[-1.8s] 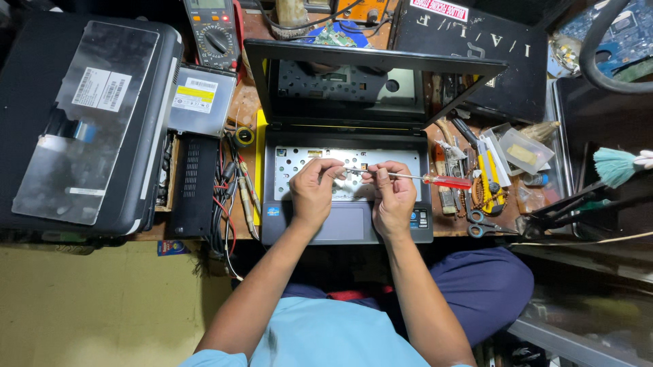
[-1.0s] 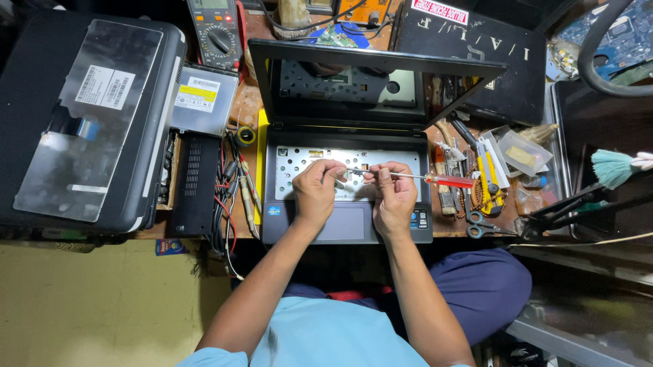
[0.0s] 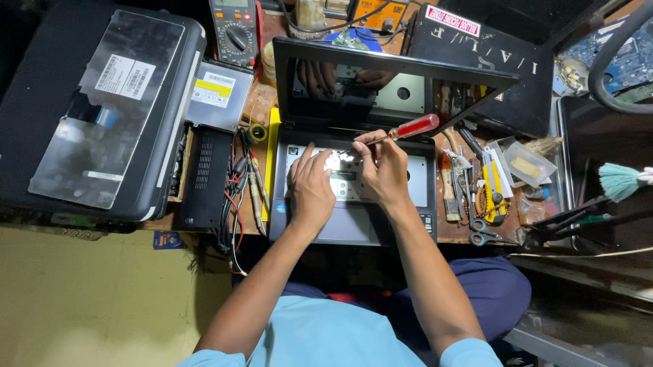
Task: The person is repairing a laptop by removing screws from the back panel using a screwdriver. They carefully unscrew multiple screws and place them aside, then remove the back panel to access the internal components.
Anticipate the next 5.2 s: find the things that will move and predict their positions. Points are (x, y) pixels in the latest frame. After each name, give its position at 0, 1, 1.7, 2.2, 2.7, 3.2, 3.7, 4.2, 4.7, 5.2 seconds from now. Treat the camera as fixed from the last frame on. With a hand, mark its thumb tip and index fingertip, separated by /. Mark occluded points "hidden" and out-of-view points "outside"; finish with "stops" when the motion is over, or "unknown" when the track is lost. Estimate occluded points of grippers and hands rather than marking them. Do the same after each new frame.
red-handled screwdriver: (396, 134) (361, 112) (359, 111) (362, 113) (362, 117) (363, 120) (352, 117) (361, 117) stops
left hand: (327, 168)/(330, 152) (341, 143)/(351, 146) (348, 134)/(357, 143) (351, 135)/(353, 146) (354, 138)/(353, 143) (353, 141)/(349, 150) (345, 141)/(354, 144) (344, 144)/(351, 143) (355, 142)/(355, 147) (357, 144)/(354, 145)
right hand: (357, 141)/(357, 142) (345, 121)/(351, 86) (356, 113)/(354, 89) (353, 114)/(353, 83) (343, 110)/(364, 113) (348, 115)/(364, 113) (356, 121)/(349, 100) (344, 115)/(351, 89) (342, 114)/(360, 109) (342, 117)/(371, 122)

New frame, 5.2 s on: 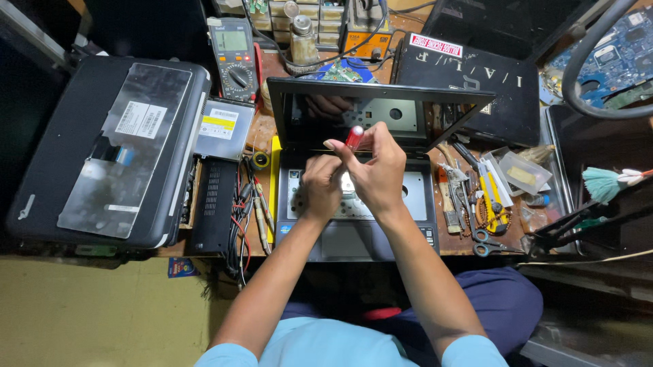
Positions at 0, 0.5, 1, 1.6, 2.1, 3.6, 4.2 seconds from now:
red-handled screwdriver: (351, 144) (358, 140) (345, 138) (348, 135) (350, 134) (348, 138) (401, 172)
left hand: (351, 164)/(349, 166) (353, 161)/(351, 163) (345, 163)/(346, 173) (340, 166)/(349, 163) (342, 159)/(343, 173) (346, 161)/(347, 171) (338, 196)/(347, 173)
right hand: (332, 142)/(359, 144) (343, 136)/(361, 135) (341, 141)/(340, 129) (350, 136)/(344, 119) (341, 137)/(346, 108) (342, 137)/(343, 129) (374, 174)/(368, 176)

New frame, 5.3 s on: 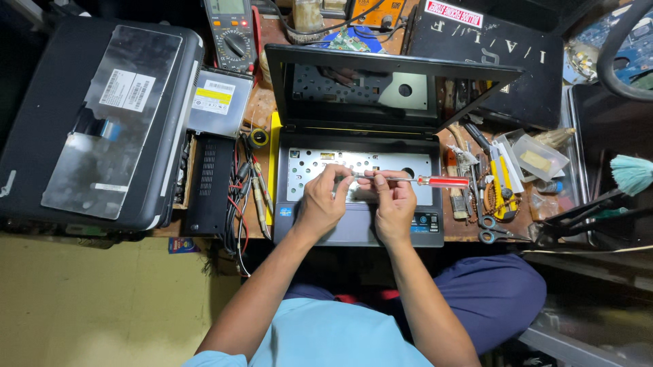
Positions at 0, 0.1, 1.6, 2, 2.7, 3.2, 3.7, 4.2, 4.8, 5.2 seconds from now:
red-handled screwdriver: (422, 180) (422, 184) (408, 170) (374, 139) (333, 136) (326, 128) (328, 129) stops
left hand: (352, 178)/(348, 178) (346, 176)/(346, 178) (307, 162)/(309, 160) (296, 173)/(298, 152) (323, 158)/(323, 159) (318, 156)/(334, 159) (324, 151)/(331, 158) (331, 149)/(333, 157) (327, 148)/(331, 161) (333, 156)/(331, 158)
right hand: (379, 175)/(377, 174) (376, 176)/(375, 176) (356, 164)/(352, 164) (340, 153)/(340, 155) (317, 154)/(329, 158) (329, 131)/(322, 115) (311, 131)/(316, 98) (307, 129)/(331, 118) (304, 128)/(324, 119) (317, 129)/(342, 131)

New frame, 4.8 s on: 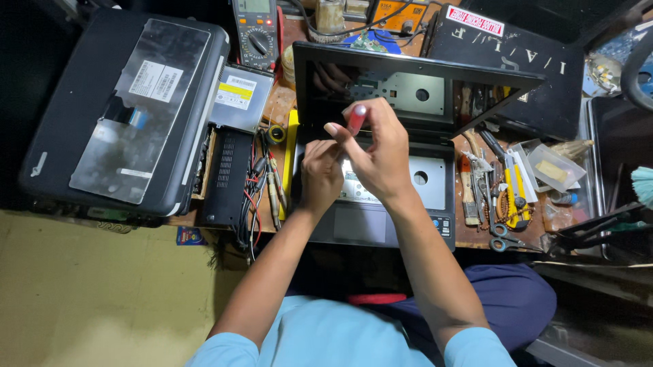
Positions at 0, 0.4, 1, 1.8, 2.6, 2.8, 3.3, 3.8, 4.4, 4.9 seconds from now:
red-handled screwdriver: (354, 126) (354, 130) (347, 142) (352, 125) (357, 135) (351, 130) (363, 129) (351, 129) (359, 125) (425, 167)
left hand: (346, 147)/(349, 160) (352, 154)/(350, 156) (345, 162)/(348, 159) (344, 152)/(352, 156) (355, 155)/(347, 158) (348, 151)/(345, 157) (350, 151)/(349, 164) (344, 151)/(345, 161) (346, 152)/(351, 157) (356, 185)/(355, 171)
right hand: (329, 124)/(349, 116) (341, 126)/(365, 129) (338, 142)/(334, 114) (355, 128)/(349, 110) (344, 136)/(363, 135) (339, 143)/(339, 112) (344, 131)/(368, 125) (333, 131)/(361, 128) (340, 128)/(351, 119) (384, 171)/(380, 171)

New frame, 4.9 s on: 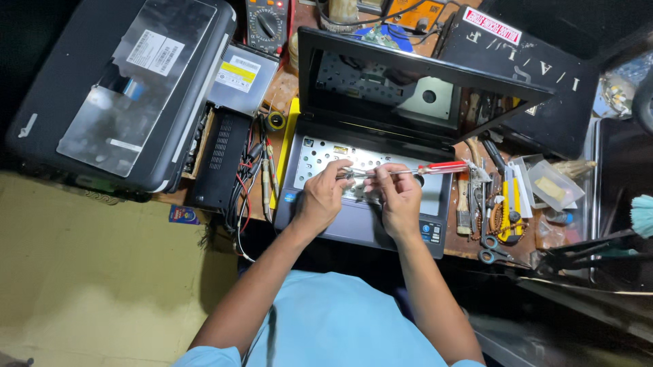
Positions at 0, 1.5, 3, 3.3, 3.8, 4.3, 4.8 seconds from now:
red-handled screwdriver: (423, 169) (437, 184) (401, 159) (363, 143) (335, 142) (299, 136) (314, 139)
left hand: (351, 179)/(352, 165) (338, 166)/(337, 167) (306, 166)/(313, 154) (290, 171)/(298, 153) (293, 170)/(301, 153) (304, 158)/(311, 162) (310, 154)/(314, 163)
right hand: (380, 168)/(377, 168) (397, 170)/(390, 170) (352, 162)/(349, 162) (330, 153)/(328, 156) (318, 156)/(313, 160) (284, 154)/(278, 117) (292, 136)/(321, 128)

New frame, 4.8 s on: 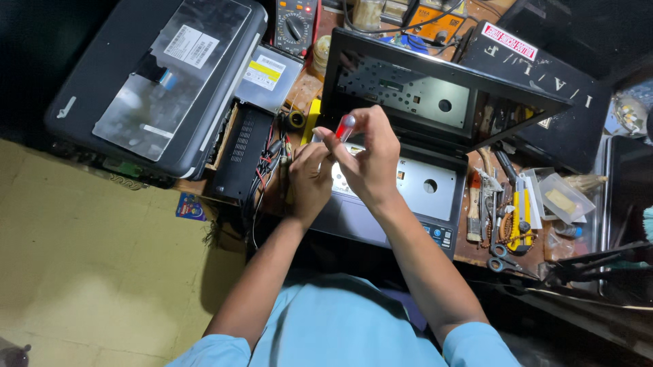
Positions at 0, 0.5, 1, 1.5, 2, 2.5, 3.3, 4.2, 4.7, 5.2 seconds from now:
red-handled screwdriver: (341, 134) (342, 133) (342, 131) (332, 128) (333, 127) (342, 128) (343, 124) (333, 123) (329, 124) (494, 162)
left hand: (332, 151)/(335, 159) (333, 153)/(334, 154) (330, 157)/(331, 151) (325, 153)/(330, 161) (324, 151)/(333, 163) (338, 148)/(344, 150) (330, 154)/(334, 150) (344, 150)/(341, 154) (330, 154)/(332, 154) (366, 170)/(371, 163)
right hand: (320, 130)/(349, 124) (323, 132)/(349, 133) (323, 130)/(341, 124) (328, 134)/(327, 117) (324, 134)/(322, 112) (325, 131)/(333, 92) (332, 127)/(347, 125) (323, 132)/(330, 92) (321, 136)/(331, 127) (476, 189)/(464, 181)

